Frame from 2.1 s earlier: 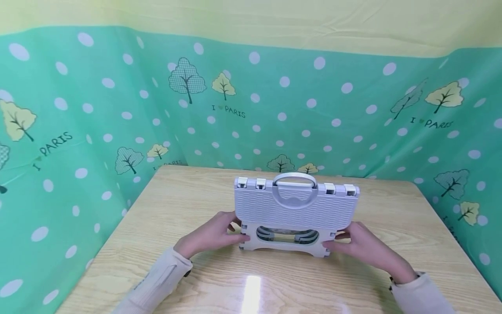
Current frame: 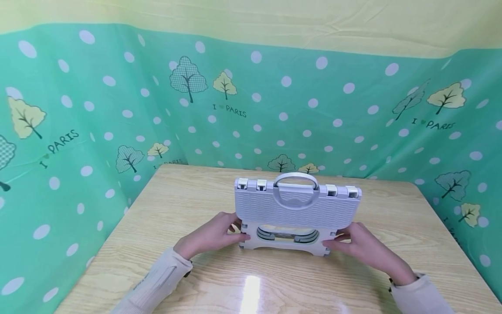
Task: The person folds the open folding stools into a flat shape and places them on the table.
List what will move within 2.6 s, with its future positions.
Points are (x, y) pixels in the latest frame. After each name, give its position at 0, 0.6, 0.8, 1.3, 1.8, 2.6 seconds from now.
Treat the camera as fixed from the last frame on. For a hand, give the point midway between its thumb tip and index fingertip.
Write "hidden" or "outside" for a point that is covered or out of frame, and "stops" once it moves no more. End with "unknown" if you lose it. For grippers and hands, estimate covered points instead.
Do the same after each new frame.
light gray plastic folding stool: (294, 216) (294, 216) (294, 216) (293, 216) (290, 215) (287, 230)
left hand: (250, 229) (250, 229) (250, 229) (249, 230) (249, 236) (244, 258)
right hand: (322, 234) (321, 233) (321, 233) (320, 236) (320, 243) (320, 255)

